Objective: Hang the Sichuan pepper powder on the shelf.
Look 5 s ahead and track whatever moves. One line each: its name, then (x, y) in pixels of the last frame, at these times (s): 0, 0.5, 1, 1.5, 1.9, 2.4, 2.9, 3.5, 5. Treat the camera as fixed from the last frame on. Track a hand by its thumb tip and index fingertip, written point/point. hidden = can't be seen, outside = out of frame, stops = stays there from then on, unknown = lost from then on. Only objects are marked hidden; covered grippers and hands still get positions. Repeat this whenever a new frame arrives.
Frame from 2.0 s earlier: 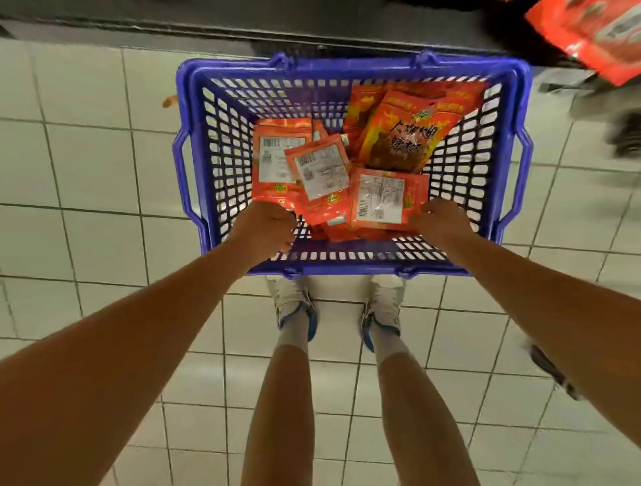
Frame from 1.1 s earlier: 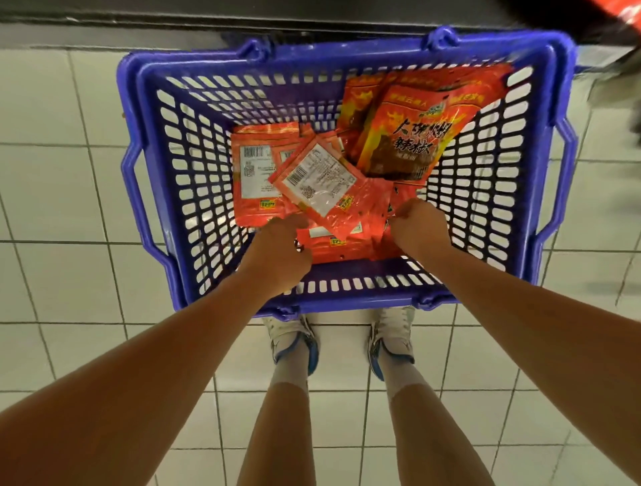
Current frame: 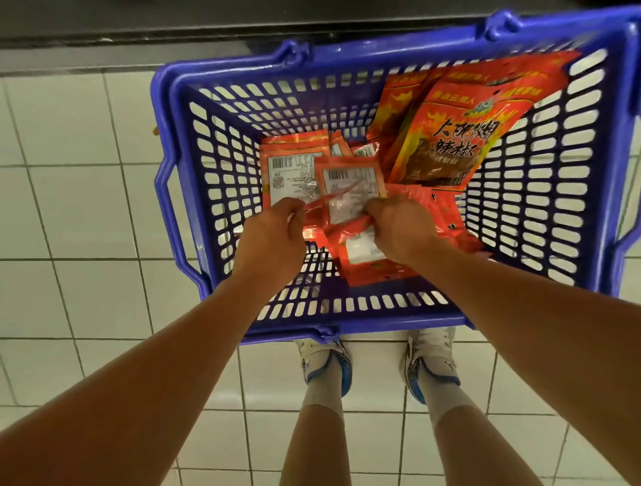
left hand: (295, 209)/(300, 201) (325, 161)/(346, 165) unknown
right hand: (380, 222)/(370, 208) (480, 151)/(518, 116) unknown

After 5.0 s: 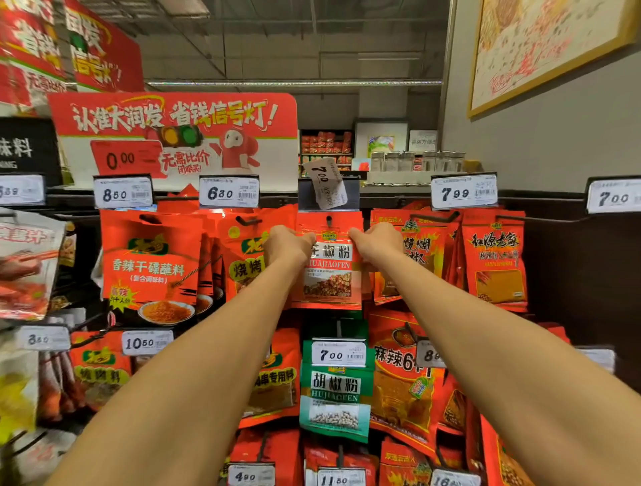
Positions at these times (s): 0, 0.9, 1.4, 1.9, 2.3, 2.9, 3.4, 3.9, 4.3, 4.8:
left hand: (313, 231)/(298, 238) outside outside outside outside outside outside outside outside outside
right hand: (350, 227)/(358, 246) outside outside outside outside outside outside outside outside outside

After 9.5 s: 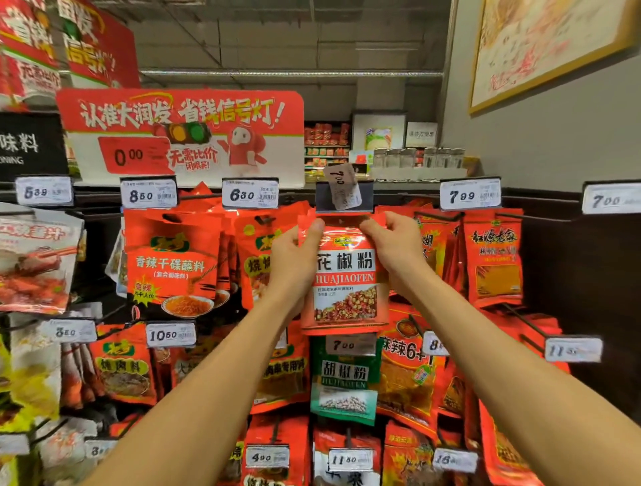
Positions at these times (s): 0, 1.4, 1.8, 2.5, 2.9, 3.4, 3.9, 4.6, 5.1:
red Sichuan pepper powder packet: (345, 273) (340, 254) stops
left hand: (319, 223)/(325, 240) (302, 232)/(303, 234) (281, 408)/(291, 412) outside outside outside outside outside outside
right hand: (358, 221)/(358, 232) (383, 234)/(383, 254) (370, 410)/(368, 423) outside outside outside outside outside (351, 472)/(354, 466)

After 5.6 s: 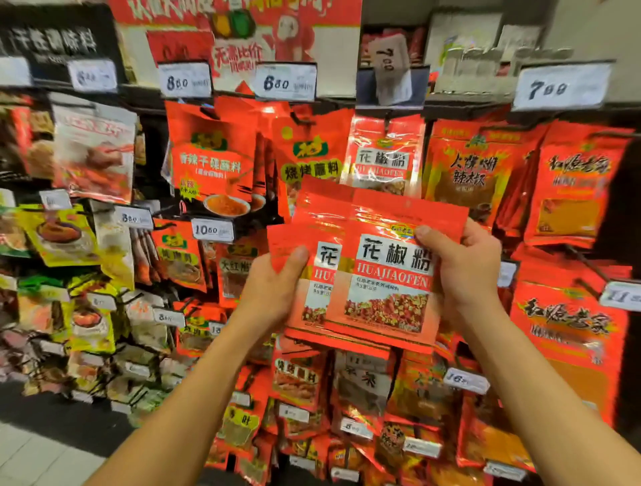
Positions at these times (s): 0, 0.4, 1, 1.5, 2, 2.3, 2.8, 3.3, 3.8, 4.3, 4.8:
red Sichuan pepper powder packet: (393, 271) (396, 188) (379, 178) (388, 182) (390, 149) hidden hidden hidden hidden hidden hidden
red Sichuan pepper powder packet: (322, 281) (307, 218) (288, 208) (308, 202) (320, 205) (353, 202) (381, 179) (382, 171) (382, 132) hidden hidden
red Sichuan pepper powder packet: hidden hidden hidden hidden hidden (291, 218) (275, 216) (293, 221) (333, 220) (381, 193) (381, 176)
red Sichuan pepper powder packet: hidden hidden hidden hidden hidden hidden (278, 132) (297, 144) (338, 143) (291, 183) (278, 189)
left hand: (303, 245)/(312, 261) (268, 191)/(272, 211) (245, 182)/(257, 197) (268, 177)/(280, 193) (284, 179)/(300, 191) (292, 178)/(310, 194) (249, 173)/(252, 201) (272, 177)/(273, 204) (318, 180)/(321, 199) (269, 173)/(253, 211) (252, 176)/(239, 218)
right hand: (417, 231)/(420, 221) (414, 124)/(417, 131) (402, 117)/(412, 139) (396, 120)/(407, 145) (399, 124)/(415, 135) (370, 150)/(379, 159) (402, 123)/(405, 138) (391, 121)/(409, 144) (366, 154)/(374, 171) (404, 139)/(405, 141) (402, 114)/(411, 130)

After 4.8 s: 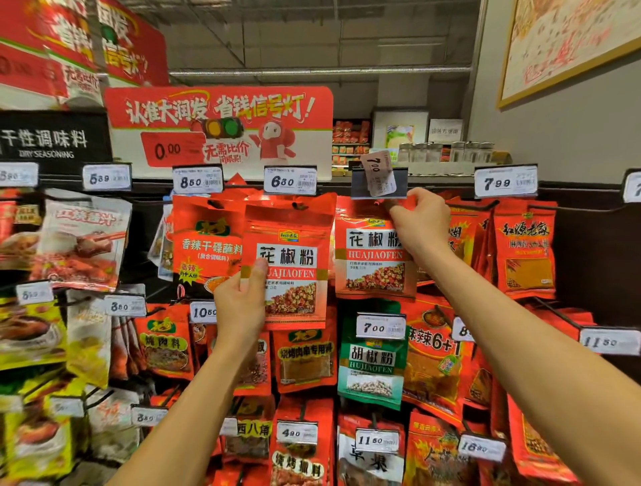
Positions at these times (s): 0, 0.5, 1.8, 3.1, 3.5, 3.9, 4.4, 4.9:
red Sichuan pepper powder packet: (286, 269) (302, 271) (372, 256) (374, 245) hidden hidden hidden hidden
left hand: (262, 258)/(251, 299) (278, 262)/(266, 297) (344, 215)/(349, 235) (318, 352)/(331, 361) outside unknown
right hand: (387, 199)/(397, 212) (378, 201)/(390, 211) (379, 200)/(386, 221) (405, 362)/(405, 372) outside outside outside outside

